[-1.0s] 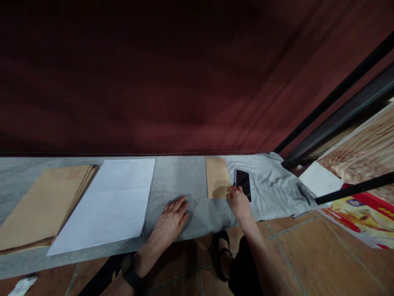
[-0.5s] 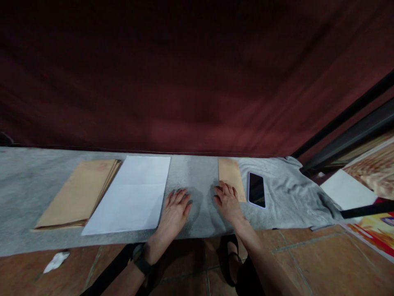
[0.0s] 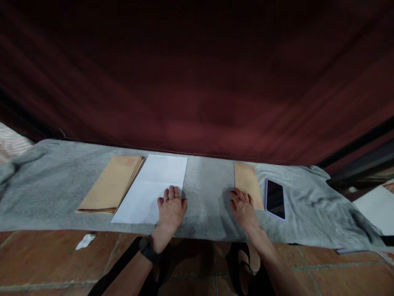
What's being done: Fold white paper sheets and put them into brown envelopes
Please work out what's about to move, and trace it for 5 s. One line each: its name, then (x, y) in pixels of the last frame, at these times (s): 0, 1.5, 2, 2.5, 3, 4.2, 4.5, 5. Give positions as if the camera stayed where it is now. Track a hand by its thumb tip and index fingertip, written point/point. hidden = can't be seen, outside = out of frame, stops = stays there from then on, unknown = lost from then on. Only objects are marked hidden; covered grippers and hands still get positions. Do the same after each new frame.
white paper sheet: (155, 187) (195, 194) (210, 193) stops
smartphone in lilac case: (275, 199) (275, 199) (275, 199) (275, 199) (275, 199) (275, 199) (275, 195) (284, 197)
left hand: (182, 200)/(176, 189) (216, 213)/(216, 209) (188, 196)/(190, 189) (187, 196)/(188, 186) (196, 191)/(197, 184) (204, 197)/(195, 184) stops
right hand: (234, 201)/(230, 194) (213, 199)/(211, 197) (226, 193)/(224, 191) (228, 194)/(224, 186) (217, 196)/(215, 184) (236, 189)/(241, 176) (266, 194)/(285, 191) (277, 199)/(293, 190)

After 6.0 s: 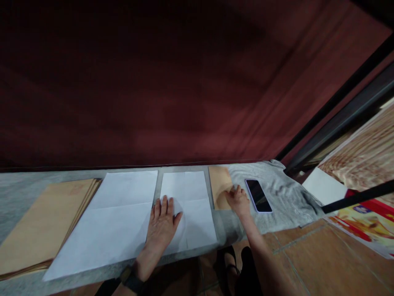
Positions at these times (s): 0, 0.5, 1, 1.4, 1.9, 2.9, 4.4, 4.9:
single brown envelope: (222, 187) (227, 188) (230, 189) stops
left hand: (179, 213)/(171, 200) (179, 213)/(171, 200) (187, 212)/(185, 197) (187, 213)/(183, 199) (194, 216)/(187, 202) (181, 217)/(182, 201) (201, 213)/(198, 198) (179, 198)/(171, 187)
right hand: (226, 193)/(237, 187) (238, 194)/(238, 193) (208, 197)/(206, 191) (195, 201)/(195, 189) (178, 200)/(174, 192) (192, 214)/(194, 199) (196, 224)/(192, 207) (194, 224)/(197, 207)

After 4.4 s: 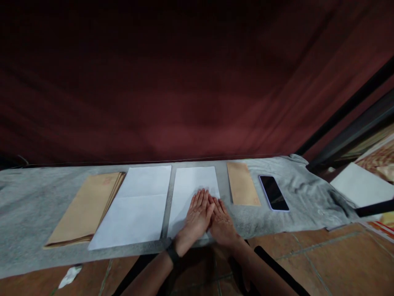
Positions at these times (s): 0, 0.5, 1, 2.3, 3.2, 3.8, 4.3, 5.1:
left hand: (212, 207)/(209, 192) (190, 191)/(183, 181) (216, 180)/(215, 172) (199, 216)/(199, 201) (208, 243)/(207, 219) (209, 250)/(209, 222) (209, 252)/(209, 228) (210, 246)/(213, 224)
right hand: (207, 217)/(203, 201) (205, 217)/(208, 200) (207, 216)/(209, 200) (202, 218)/(200, 204) (208, 223)/(203, 207) (207, 203)/(206, 190) (189, 220)/(182, 210) (182, 186)/(179, 178)

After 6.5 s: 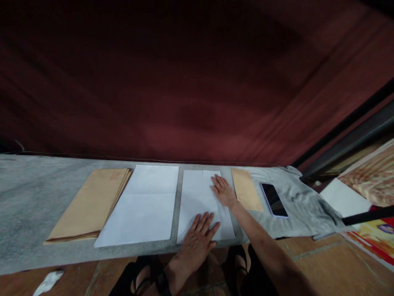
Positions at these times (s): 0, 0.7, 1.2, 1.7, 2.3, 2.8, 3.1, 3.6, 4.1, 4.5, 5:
left hand: (212, 242)/(220, 225) (198, 230)/(204, 223) (182, 238)/(194, 218) (189, 226)/(190, 230) (190, 204)/(187, 210) (188, 201)/(186, 209) (187, 199)/(185, 205) (187, 198)/(183, 202) (187, 198)/(181, 199) (187, 199)/(182, 195) (196, 195)/(194, 188)
right hand: (213, 188)/(212, 178) (236, 221)/(221, 208) (232, 221)/(224, 220) (232, 223)/(231, 231) (228, 205)/(227, 212) (227, 201)/(226, 203) (226, 200)/(226, 202) (225, 198)/(226, 200) (225, 197)/(226, 195) (212, 201)/(212, 186) (205, 207)/(206, 194)

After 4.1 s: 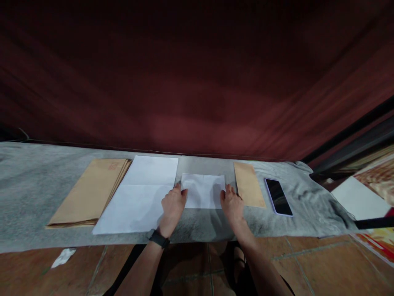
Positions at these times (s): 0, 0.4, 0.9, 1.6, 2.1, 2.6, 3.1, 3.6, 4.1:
left hand: (185, 191)/(179, 191) (185, 192)/(180, 188) (194, 189)/(192, 181) (195, 193)/(190, 181) (187, 192)/(181, 182) (185, 192)/(180, 191) (183, 194)/(179, 186) (195, 193)/(193, 185) (206, 211)/(197, 193)
right hand: (225, 192)/(226, 190) (210, 195)/(211, 180) (204, 201)/(205, 187) (218, 193)/(222, 183) (201, 194)/(204, 182) (202, 195)/(204, 183) (205, 194)/(209, 182) (208, 203)/(209, 188) (213, 211)/(217, 194)

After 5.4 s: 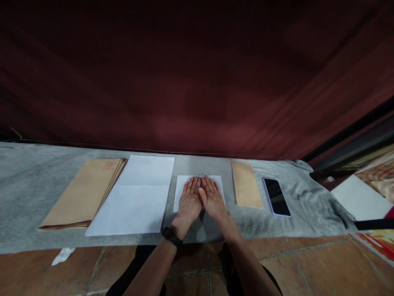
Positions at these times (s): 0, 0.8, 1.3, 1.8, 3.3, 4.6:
left hand: (198, 193)/(200, 180) (190, 191)/(185, 179) (198, 214)/(200, 197) (190, 211)/(185, 194) (197, 205)/(199, 190) (195, 191)/(193, 178)
right hand: (200, 190)/(202, 179) (213, 190)/(218, 179) (200, 214)/(203, 196) (213, 212)/(220, 194) (202, 207)/(204, 193) (204, 190)/(207, 178)

